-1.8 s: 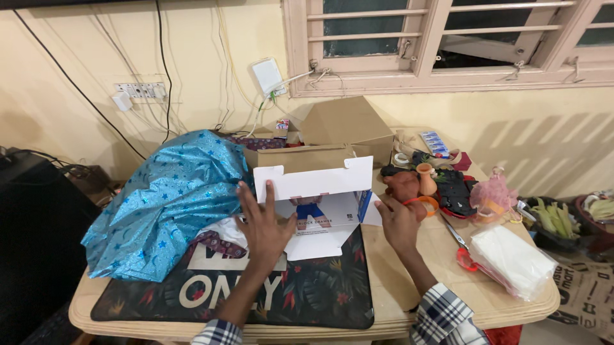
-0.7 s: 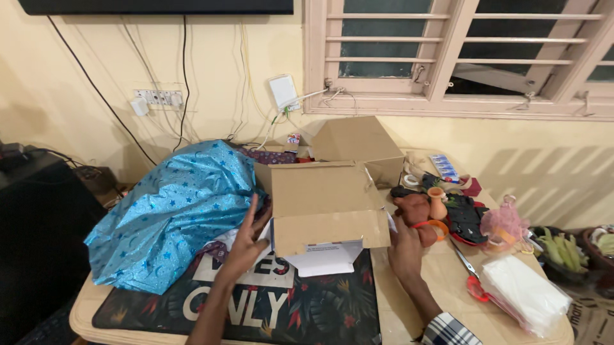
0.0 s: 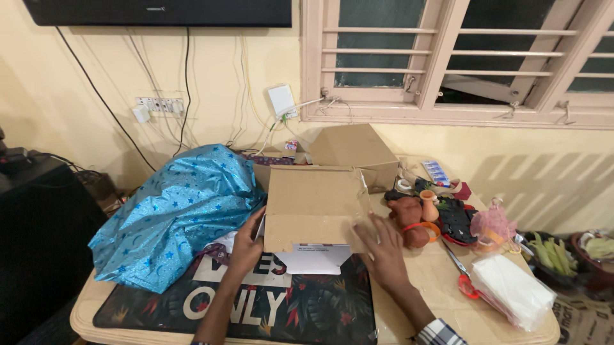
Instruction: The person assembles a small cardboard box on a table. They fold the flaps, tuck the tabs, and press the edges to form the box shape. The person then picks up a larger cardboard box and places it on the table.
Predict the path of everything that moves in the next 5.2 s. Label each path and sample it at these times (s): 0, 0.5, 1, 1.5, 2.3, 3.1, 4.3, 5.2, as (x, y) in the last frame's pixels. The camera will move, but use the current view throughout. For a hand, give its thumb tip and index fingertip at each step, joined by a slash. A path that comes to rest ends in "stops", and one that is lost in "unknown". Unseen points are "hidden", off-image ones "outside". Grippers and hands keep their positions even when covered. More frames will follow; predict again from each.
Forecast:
brown cardboard box with white and blue printed inside: (316, 213) (320, 210) (317, 212) (317, 211) (316, 214) (297, 209) (307, 207) (301, 203)
left hand: (268, 235)/(266, 207) (264, 236)/(269, 210) (263, 233)/(259, 205) (288, 228)/(291, 193) (274, 211)/(257, 187) (236, 190)/(238, 179) (228, 184)/(250, 189) (284, 193)/(272, 176)
right hand: (363, 254)/(356, 229) (366, 208)/(379, 197) (353, 184)/(370, 175) (351, 185)/(366, 172) (372, 239)/(382, 217) (363, 219)/(385, 192) (377, 218)/(389, 220) (369, 219)/(372, 207)

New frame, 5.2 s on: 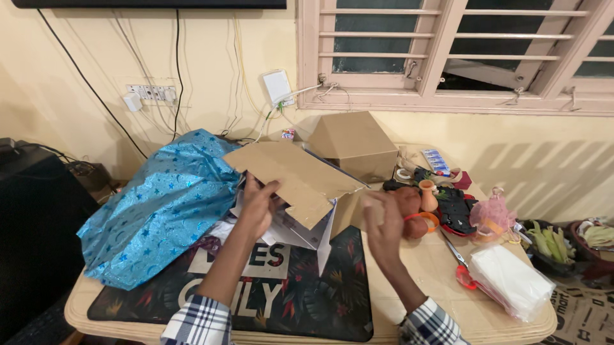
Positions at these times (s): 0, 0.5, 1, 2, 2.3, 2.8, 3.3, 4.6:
brown cardboard box with white and blue printed inside: (297, 192) (306, 194) (303, 190) (305, 190) (303, 197) (305, 199) (315, 197) (313, 195)
left hand: (280, 181)/(268, 164) (289, 187)/(278, 172) (293, 185)/(279, 170) (259, 190)/(251, 180) (256, 208)/(256, 200) (235, 205)/(238, 190) (281, 212)/(265, 184) (278, 222)/(272, 190)
right hand: (367, 208)/(370, 195) (308, 239)/(318, 193) (345, 212)/(322, 192) (359, 204)/(336, 188) (354, 215)/(323, 201) (367, 221)/(339, 202) (367, 227)/(371, 200) (350, 225)/(352, 197)

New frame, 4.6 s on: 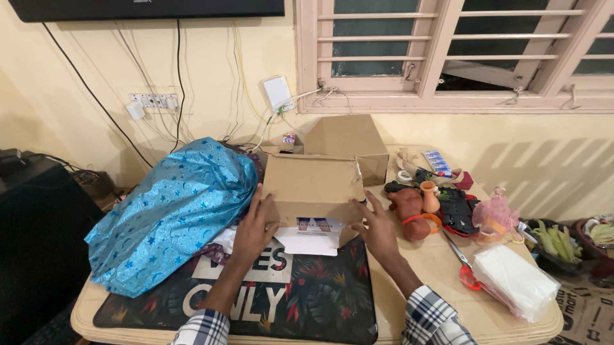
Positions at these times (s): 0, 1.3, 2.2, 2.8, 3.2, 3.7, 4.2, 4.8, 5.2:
left hand: (278, 226)/(271, 195) (259, 221)/(259, 201) (292, 263)/(288, 212) (288, 209)/(254, 180) (296, 217)/(260, 186) (290, 226)/(264, 197) (288, 225)/(257, 200) (289, 224)/(264, 210) (292, 218)/(258, 193)
right hand: (351, 227)/(352, 199) (358, 221)/(363, 199) (360, 226)/(366, 207) (358, 232)/(363, 212) (353, 223)/(365, 200) (353, 220)/(365, 199) (353, 222)/(362, 204) (355, 222)/(364, 205) (354, 220)/(361, 196)

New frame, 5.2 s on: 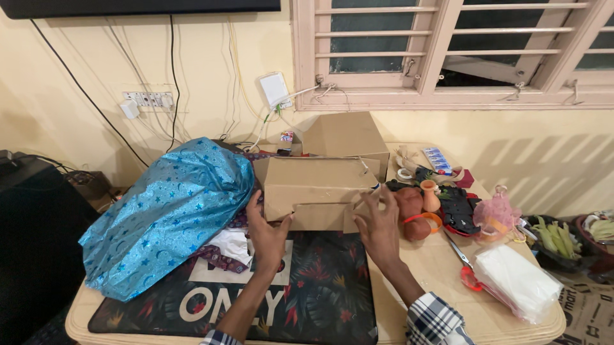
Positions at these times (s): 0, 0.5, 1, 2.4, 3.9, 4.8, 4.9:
left hand: (293, 217)/(258, 192) (292, 218)/(253, 189) (272, 209)/(262, 197) (332, 238)/(331, 227) (330, 237)/(327, 225) (313, 222)/(312, 191) (307, 225)/(301, 192)
right hand: (356, 218)/(362, 194) (355, 219)/(356, 198) (354, 220)/(356, 201) (363, 233)/(363, 223) (354, 239)/(358, 224) (354, 229)/(367, 218) (357, 234)/(372, 212)

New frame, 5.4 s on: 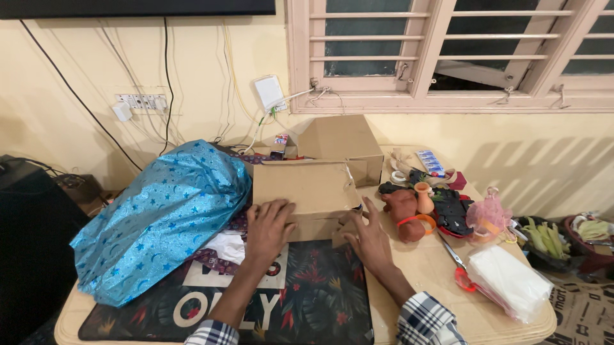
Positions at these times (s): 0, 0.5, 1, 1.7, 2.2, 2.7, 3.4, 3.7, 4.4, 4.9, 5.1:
brown cardboard box with white and blue printed inside: (305, 199) (305, 199) (305, 200) (304, 198) (299, 199) (287, 199) (300, 206) (298, 203) stops
left hand: (294, 227)/(292, 205) (296, 229)/(292, 207) (268, 237)/(251, 207) (264, 229)/(255, 228) (256, 208)/(240, 197) (235, 192)/(227, 183) (265, 201)/(244, 177) (263, 240)/(267, 232) (279, 261)/(274, 253) (289, 251)/(287, 243) (298, 236)/(283, 205)
right hand: (345, 236)/(351, 211) (342, 223)/(361, 214) (344, 223)/(360, 223) (340, 225)/(359, 223) (334, 233)/(348, 219) (318, 261)/(327, 237) (310, 262)/(313, 242) (291, 270)/(291, 250) (313, 248)/(318, 243) (315, 243)/(315, 225) (315, 243)/(319, 213)

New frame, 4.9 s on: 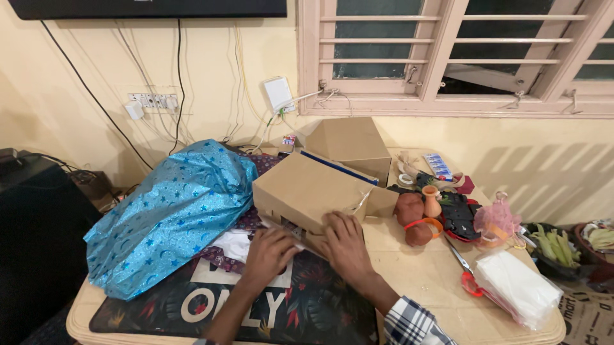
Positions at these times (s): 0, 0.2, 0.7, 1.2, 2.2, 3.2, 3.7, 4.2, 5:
pink mesh pouch: (496, 220) (496, 220) (496, 220) (496, 220) (496, 220) (492, 216) (484, 213) (467, 209) (421, 227)
left hand: (296, 251)/(295, 244) (306, 237)/(291, 206) (295, 222)/(254, 205) (294, 217)/(258, 191) (307, 224)/(302, 198) (308, 225)/(299, 200) (306, 226)/(297, 199) (332, 234)/(357, 212) (334, 233)/(361, 221)
right hand: (322, 245)/(323, 227) (323, 244)/(327, 215) (324, 244)/(327, 225) (366, 208)/(376, 193) (402, 234)/(403, 229) (459, 233)/(479, 201) (447, 239)/(457, 226) (461, 234)/(452, 226) (410, 266)/(404, 249)

